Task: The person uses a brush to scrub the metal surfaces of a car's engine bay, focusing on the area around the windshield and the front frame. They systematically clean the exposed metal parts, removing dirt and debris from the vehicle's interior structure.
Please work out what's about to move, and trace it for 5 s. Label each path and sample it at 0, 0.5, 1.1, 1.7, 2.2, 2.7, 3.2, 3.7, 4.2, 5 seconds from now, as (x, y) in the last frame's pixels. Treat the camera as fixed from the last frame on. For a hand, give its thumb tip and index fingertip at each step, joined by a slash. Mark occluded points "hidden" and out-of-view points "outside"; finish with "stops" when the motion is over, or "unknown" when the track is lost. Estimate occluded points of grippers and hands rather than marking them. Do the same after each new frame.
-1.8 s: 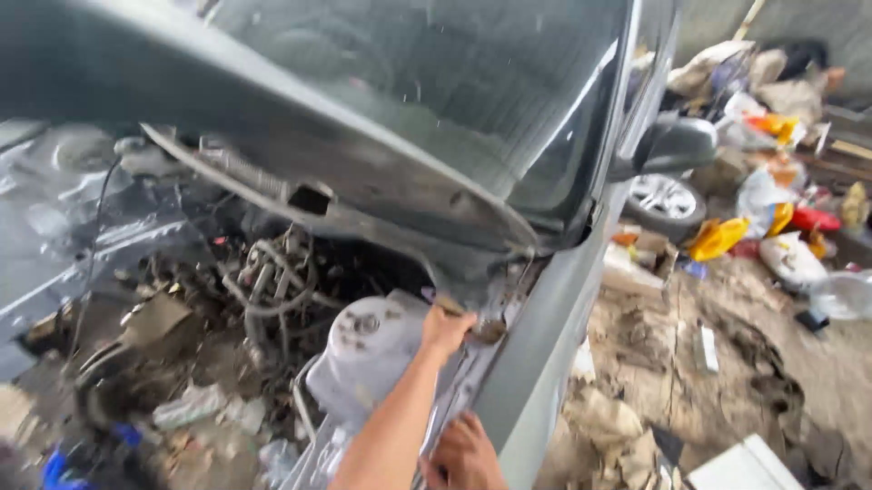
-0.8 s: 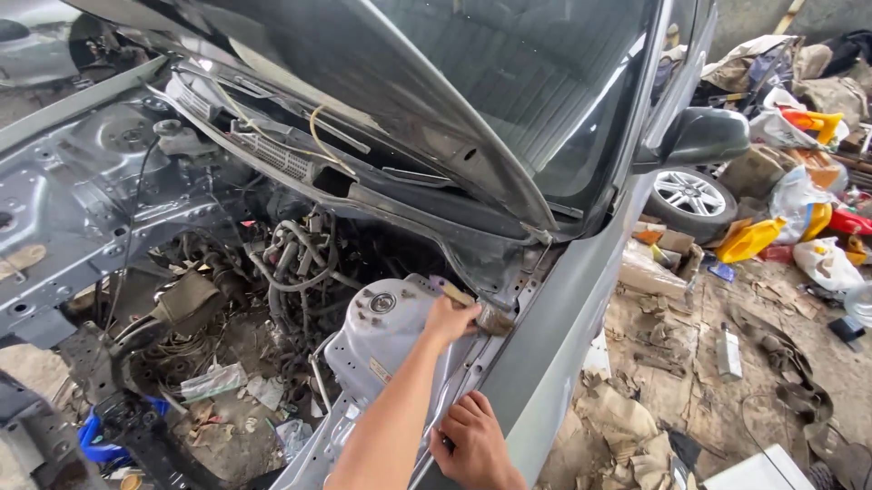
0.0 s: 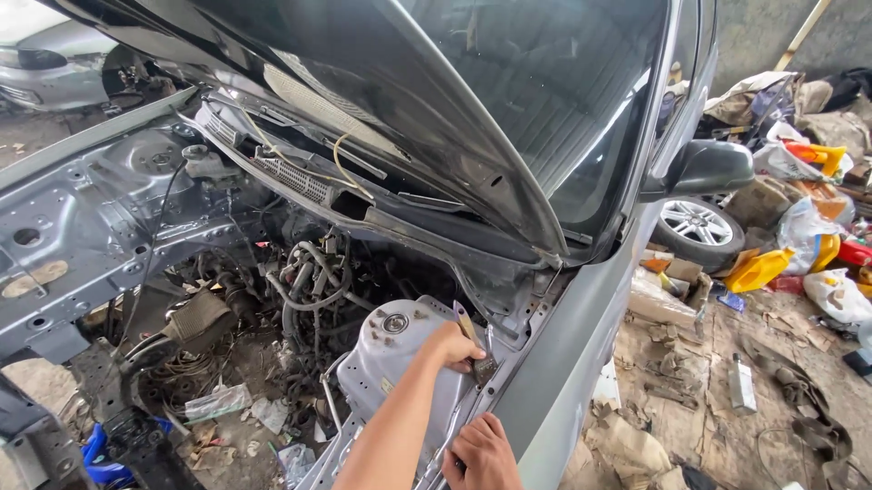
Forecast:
wooden paintbrush with purple handle tip: (474, 347) (468, 345) (477, 345) (454, 384) (423, 366) (398, 444) (425, 406) (423, 394) (447, 389) (425, 452)
left hand: (484, 354)/(478, 352) (484, 370)/(483, 334) (485, 349)/(480, 340) (462, 378)/(453, 374) (430, 361)/(388, 374) (402, 432)/(377, 438) (421, 406)/(411, 423) (418, 400)/(419, 395) (439, 391)/(435, 400) (416, 461)/(424, 449)

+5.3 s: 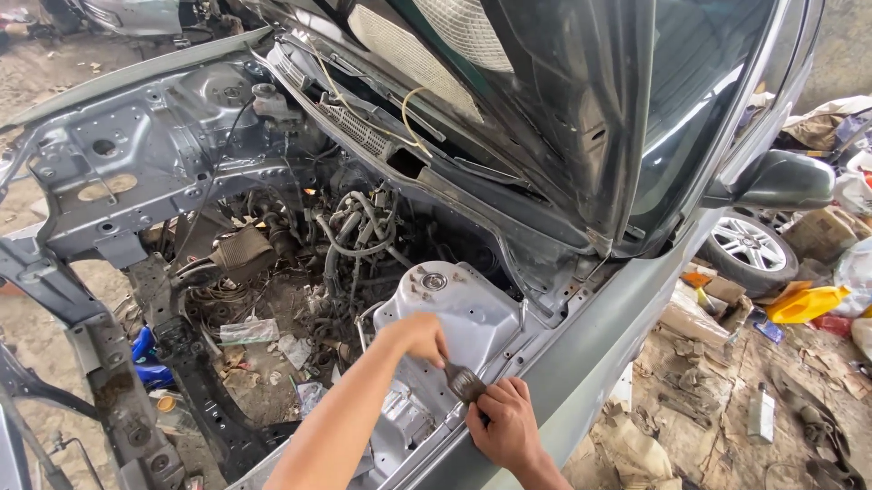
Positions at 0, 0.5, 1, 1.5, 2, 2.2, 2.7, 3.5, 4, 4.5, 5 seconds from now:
wooden paintbrush with purple handle tip: (452, 372) (478, 351) (439, 350) (453, 411) (403, 358) (472, 368) (445, 402) (367, 397) (414, 431) (420, 374) (397, 435)
left hand: (441, 369)/(448, 363) (474, 355)/(472, 350) (431, 352)/(431, 345) (455, 415)/(455, 409) (389, 345)/(375, 343) (467, 363)/(457, 363) (447, 396)/(434, 396) (359, 388)/(335, 382) (414, 427)/(402, 423) (416, 366)/(400, 374) (395, 423)/(384, 418)

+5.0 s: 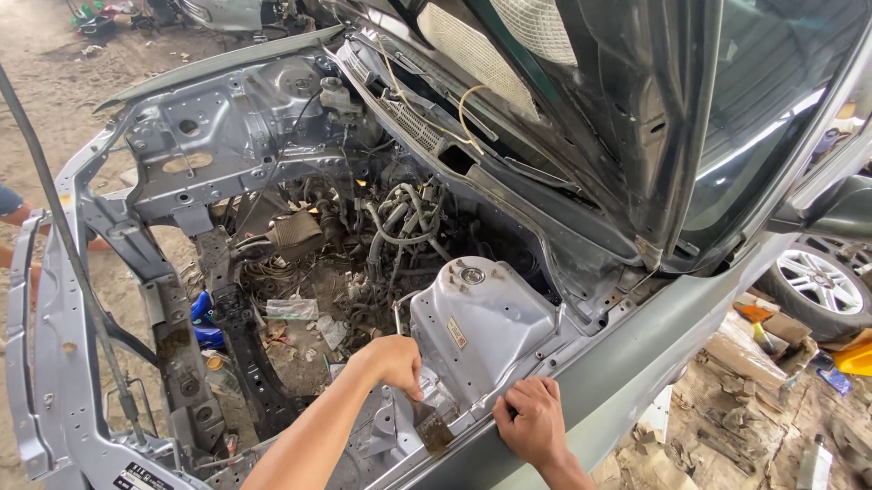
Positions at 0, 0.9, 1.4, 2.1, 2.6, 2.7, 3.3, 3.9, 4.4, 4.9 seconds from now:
wooden paintbrush with purple handle tip: (421, 411) (446, 404) (459, 400) (417, 415) (474, 383) (442, 416) (445, 403) (372, 365) (367, 400) (385, 395)
left hand: (421, 399)/(411, 393) (412, 299)/(414, 307) (462, 400)/(455, 390) (418, 408)/(419, 395) (470, 375)/(462, 373) (443, 418)/(445, 409) (436, 393)/(432, 392) (346, 383)/(362, 368) (370, 412)/(365, 377) outside
right hand: (504, 395)/(520, 418) (504, 398)/(518, 416) (507, 398)/(518, 416) (504, 398)/(520, 420) (506, 399)/(524, 420) (506, 401)/(525, 423) (506, 401)/(524, 424) (504, 396)/(518, 415) (393, 408)/(387, 399) (384, 402)/(384, 394)

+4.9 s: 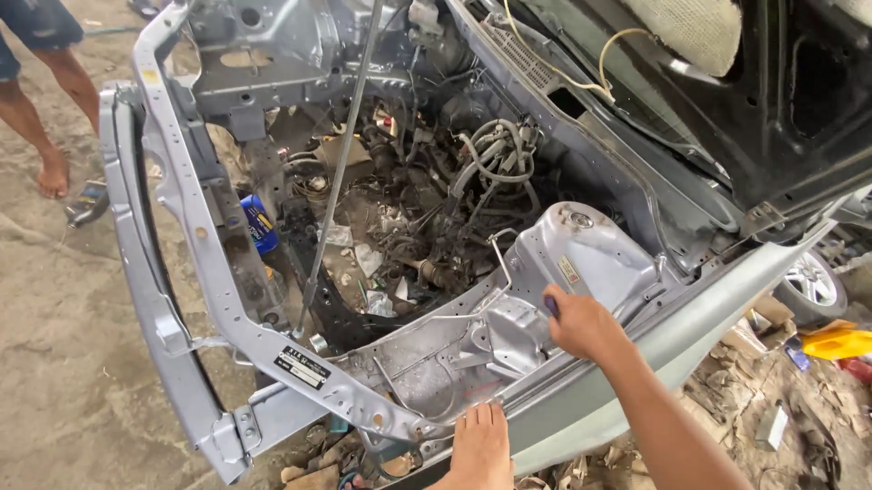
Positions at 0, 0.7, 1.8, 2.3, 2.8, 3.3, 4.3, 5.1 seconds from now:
wooden paintbrush with purple handle tip: (553, 310) (512, 328) (489, 371) (489, 368) (520, 364) (509, 368) (511, 361) (475, 357)
left hand: (511, 463)/(494, 409) (512, 459)/(486, 424) (506, 465)/(486, 433) (506, 463)/(486, 432) (507, 462)/(486, 430) (506, 454)/(484, 423) (483, 448)/(443, 454) (444, 445)/(442, 469)
right hand: (555, 316)/(551, 310) (516, 331)/(515, 329) (469, 354)/(482, 363) (479, 375)/(484, 378) (510, 365)/(512, 366) (508, 357)/(505, 355) (496, 349)/(498, 347) (466, 320)/(465, 317)

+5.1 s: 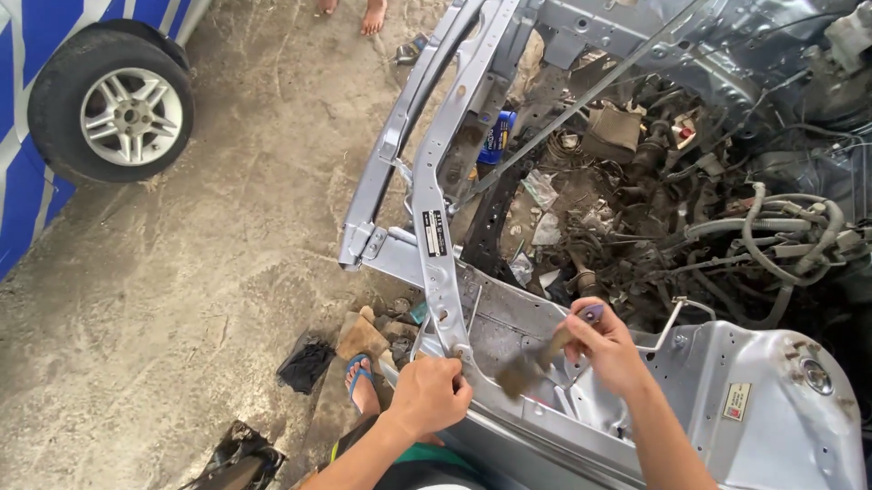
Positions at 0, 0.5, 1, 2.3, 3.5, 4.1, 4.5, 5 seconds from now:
wooden paintbrush with purple handle tip: (545, 354) (541, 329) (572, 339) (511, 365) (489, 346) (474, 316) (498, 259) (459, 266)
left hand: (457, 380)/(439, 391) (460, 381)/(444, 379) (455, 379)/(446, 369) (442, 388)/(431, 388) (447, 384)/(435, 377) (455, 377)/(443, 369) (464, 366)/(437, 347) (402, 285)/(410, 290)
right hand: (569, 321)/(571, 317) (561, 325)/(563, 318) (599, 331)/(601, 326) (524, 347)/(523, 345) (497, 329)/(500, 331) (485, 302)/(487, 298) (498, 258)/(502, 256) (480, 251)/(484, 250)

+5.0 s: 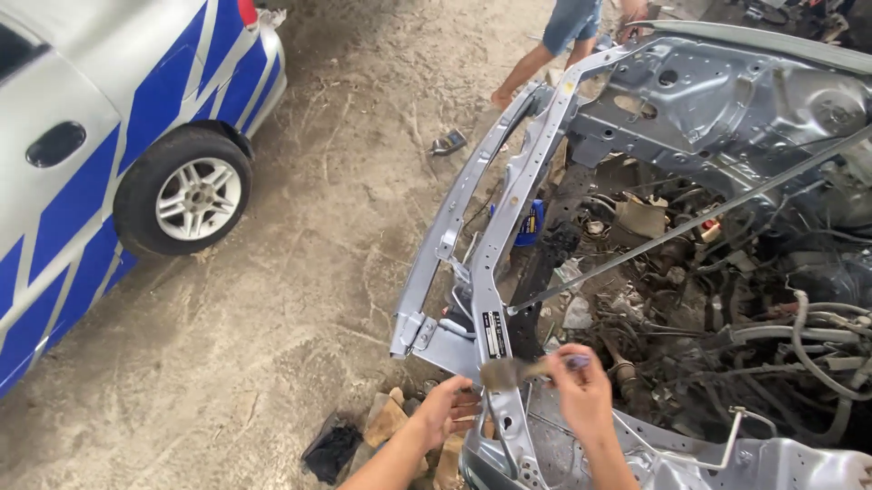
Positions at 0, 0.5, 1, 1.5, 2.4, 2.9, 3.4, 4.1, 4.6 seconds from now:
wooden paintbrush with purple handle tip: (529, 370) (582, 361) (530, 370) (543, 383) (535, 375) (573, 401) (603, 457) (583, 447) (681, 484)
left hand: (469, 384)/(475, 390) (474, 339)/(505, 364) (472, 347)/(501, 362) (466, 340)/(498, 357) (486, 361)/(499, 367) (491, 380)/(497, 394) (506, 425)/(498, 413) (488, 386)/(496, 396) (465, 339)/(460, 337)
right hand: (550, 358)/(553, 356) (581, 366)/(583, 360) (540, 361)/(544, 357) (559, 358)/(557, 361) (549, 353)/(551, 357) (564, 386)/(567, 394) (616, 422)/(613, 426) (606, 431)/(606, 431) outside

